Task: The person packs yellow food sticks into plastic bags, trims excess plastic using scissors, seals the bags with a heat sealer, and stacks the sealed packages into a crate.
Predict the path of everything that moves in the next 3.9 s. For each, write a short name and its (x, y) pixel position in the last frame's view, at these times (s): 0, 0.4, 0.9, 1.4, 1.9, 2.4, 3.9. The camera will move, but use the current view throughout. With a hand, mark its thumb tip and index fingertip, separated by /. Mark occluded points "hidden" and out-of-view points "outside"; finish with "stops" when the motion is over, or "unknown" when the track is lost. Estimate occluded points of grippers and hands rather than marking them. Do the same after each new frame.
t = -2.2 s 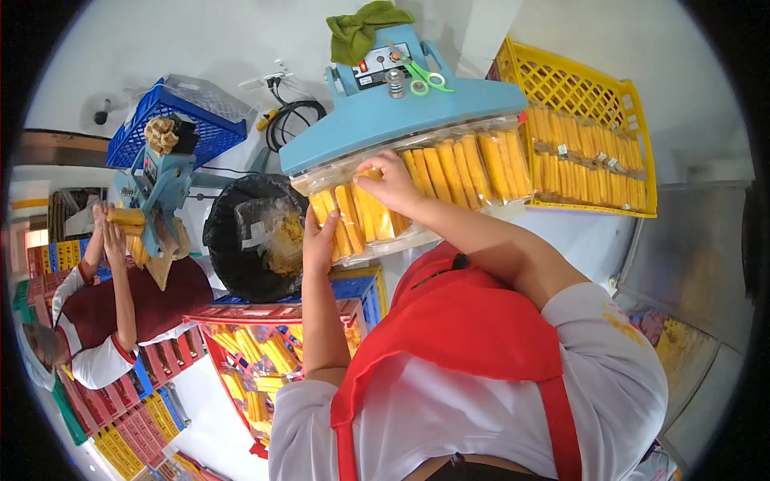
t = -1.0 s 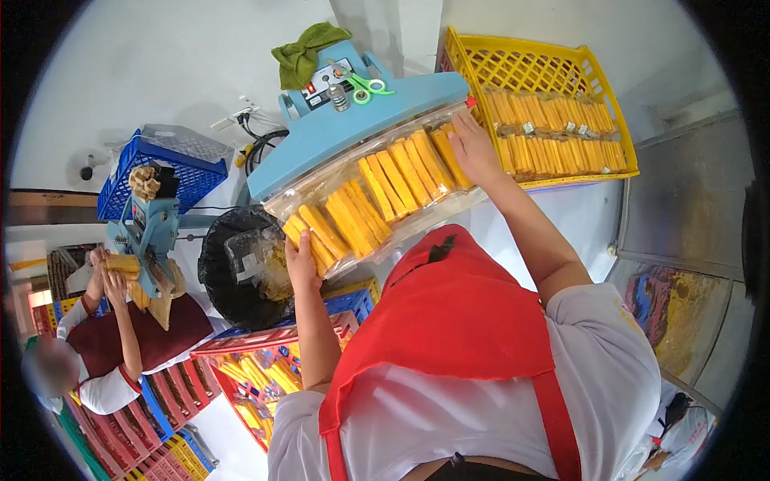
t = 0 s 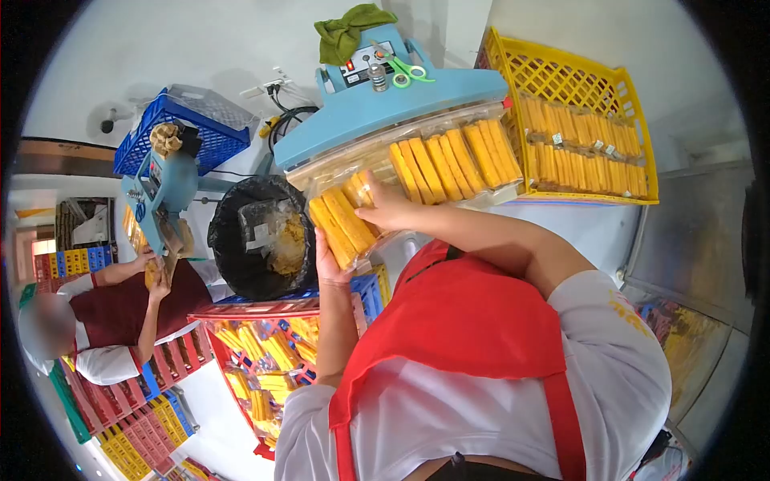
pair of clear bags of yellow sticks: (349, 216) (341, 224) (492, 162) (602, 157) (546, 69) (526, 77) (528, 79)
bunch of three clear bags of yellow sticks: (455, 162) (455, 162) (455, 162) (455, 162) (455, 162) (455, 162) (432, 195)
left hand: (315, 229)/(336, 212) (308, 235)/(327, 217) (427, 177)/(458, 154) (587, 145)/(585, 149) (540, 64)/(524, 55) (530, 90)/(523, 77) (395, 190)/(379, 188)
right hand: (359, 214)/(371, 172) (345, 210)/(352, 190) (523, 168)/(517, 127) (616, 166)/(608, 160) (561, 75)/(558, 71) (535, 87)/(540, 80) (490, 166)/(495, 126)

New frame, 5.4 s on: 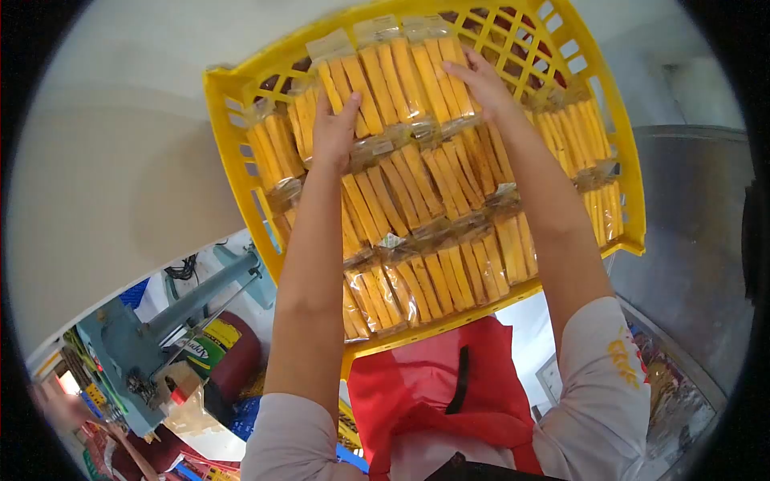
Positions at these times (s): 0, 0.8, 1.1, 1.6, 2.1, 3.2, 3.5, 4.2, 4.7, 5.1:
bunch of three clear bags of yellow sticks: (395, 83) (383, 102) (386, 123) stops
clear bag of yellow sticks: hidden hidden hidden outside outside outside outside (184, 480) outside outside
left hand: (357, 94)/(337, 88) (352, 125)/(326, 104) (369, 361)/(363, 359) outside outside unknown
right hand: (446, 63)/(452, 47) (432, 102)/(453, 80) (469, 248)/(479, 239) (427, 368)/(450, 354) (332, 457)/(322, 446) outside outside outside/(170, 463) outside outside

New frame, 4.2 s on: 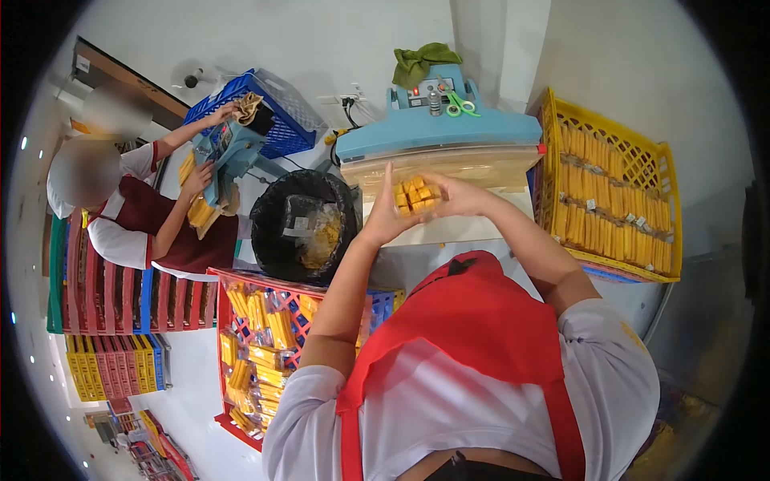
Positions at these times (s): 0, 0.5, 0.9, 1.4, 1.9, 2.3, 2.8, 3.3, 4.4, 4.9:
clear bag of yellow sticks: (416, 196) (425, 183) (382, 170) (408, 188) (428, 216) (437, 222) (441, 221) (442, 216) (386, 194) (373, 194)
left hand: (424, 218)/(390, 163) (406, 190)/(375, 125) (342, 170)/(378, 147) (414, 198)/(398, 176) (400, 202)/(405, 198) (416, 192)/(420, 192) (417, 185)/(413, 188) (433, 182)/(440, 175) (372, 161)/(375, 162) (377, 227)/(361, 203)
right hand: (432, 215)/(417, 175) (444, 172)/(418, 175) (403, 161)/(388, 132) (417, 191)/(417, 164) (434, 193)/(432, 193) (439, 188)/(436, 186) (444, 176)/(447, 162) (443, 182)/(441, 184) (389, 190)/(397, 174) (380, 192)/(385, 174)

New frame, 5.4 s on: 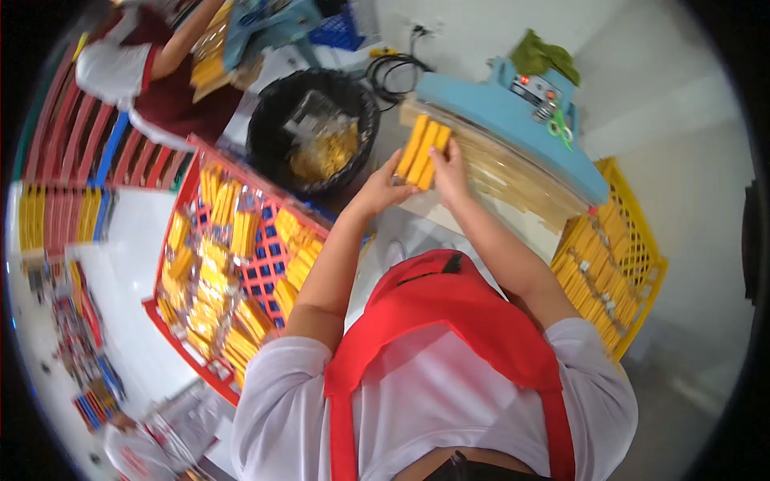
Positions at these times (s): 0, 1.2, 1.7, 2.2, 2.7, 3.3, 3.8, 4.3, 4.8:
clear bag of yellow sticks: (422, 153) (436, 167) stops
clear bag of yellow sticks: hidden (295, 204) (404, 134) (433, 127) (447, 142) (518, 183) (521, 218) (541, 218) (523, 199)
left hand: (416, 188)/(404, 150) (219, 191)/(233, 182) (377, 155)/(331, 65) (406, 112)/(405, 72) (423, 119)/(456, 113) (510, 185)/(501, 143) (514, 182)/(514, 185) (527, 210)/(528, 196) (513, 221)/(517, 182)
right hand: (432, 146)/(442, 135) (391, 160)/(368, 169) (485, 152)/(432, 154) (493, 168)/(482, 120) (434, 98)/(417, 107) (528, 196)/(537, 161) (544, 195)/(540, 191) (558, 218)/(556, 216) (589, 202)/(601, 177)

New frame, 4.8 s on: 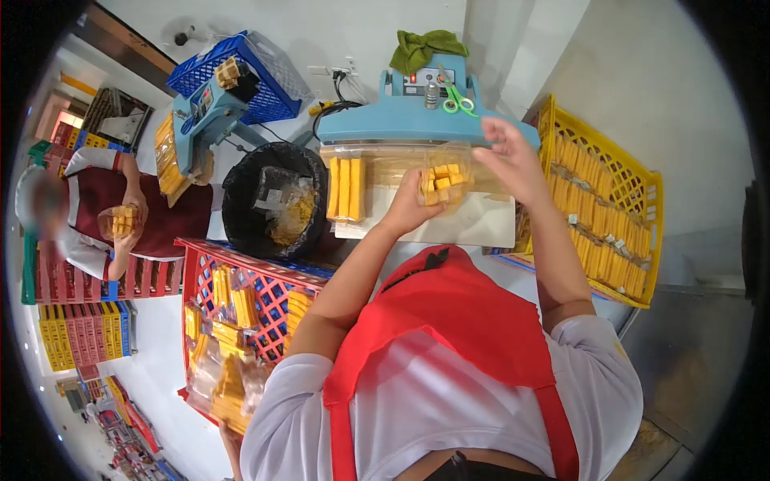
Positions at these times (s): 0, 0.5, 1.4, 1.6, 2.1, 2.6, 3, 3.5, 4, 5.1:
clear bag of yellow sticks: (443, 184) (440, 192) (399, 168) (412, 168) (428, 190) (442, 185) (427, 178) (438, 178) (445, 201) (451, 205)
left hand: (442, 208)/(431, 171) (441, 212)/(431, 177) (412, 187)/(377, 146) (427, 184)/(382, 143) (412, 177)/(402, 158) (446, 206)/(426, 158) (436, 202)/(412, 168) (424, 192)/(413, 162) (421, 158)/(425, 150) (437, 168)/(445, 163)
right hand: (479, 152)/(482, 122) (453, 152)/(434, 113) (412, 170)/(415, 142) (428, 163)/(428, 143) (441, 162)/(438, 156) (453, 150)/(446, 126) (494, 118)/(485, 113) (463, 178)/(458, 172) (450, 167)/(450, 163) (461, 160)/(468, 155)

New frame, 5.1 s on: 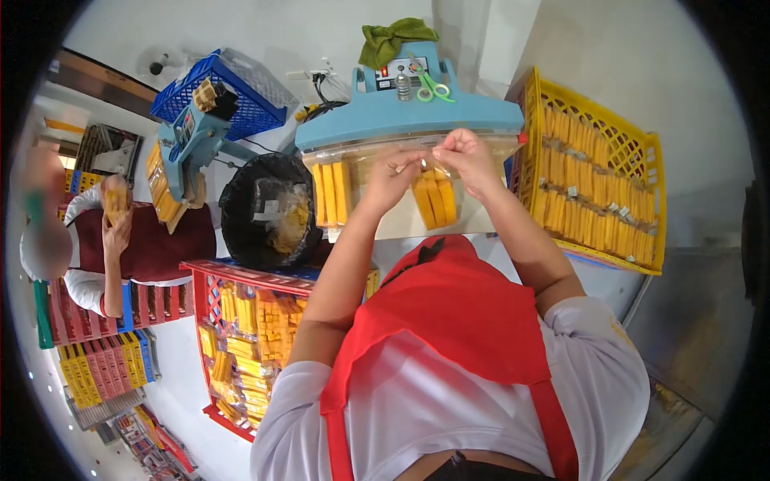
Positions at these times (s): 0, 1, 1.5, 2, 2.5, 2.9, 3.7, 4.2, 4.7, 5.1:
clear bag of yellow sticks: (434, 197) (417, 175) (394, 179) (362, 184) (360, 194) stops
clear bag of yellow sticks: hidden hidden (267, 318) (267, 318) (267, 318) (251, 319) (248, 207) (305, 215) (255, 190) (225, 277)
left hand: (415, 161)/(422, 155) (410, 147)/(403, 143) (374, 197)/(370, 184) (262, 287)/(262, 287) (264, 340)/(246, 337) (216, 315)/(219, 317) (235, 250)/(170, 238) (301, 264)/(211, 254) (236, 275)/(181, 253) (210, 310)/(180, 305)
right hand: (438, 150)/(445, 143) (421, 165)/(420, 153) (399, 169)/(401, 156) (371, 169)/(373, 158) (419, 159)/(421, 158) (313, 208)/(312, 202) (252, 195)/(233, 193) (264, 182)/(241, 190) (269, 195)/(249, 206) (231, 285)/(213, 269)

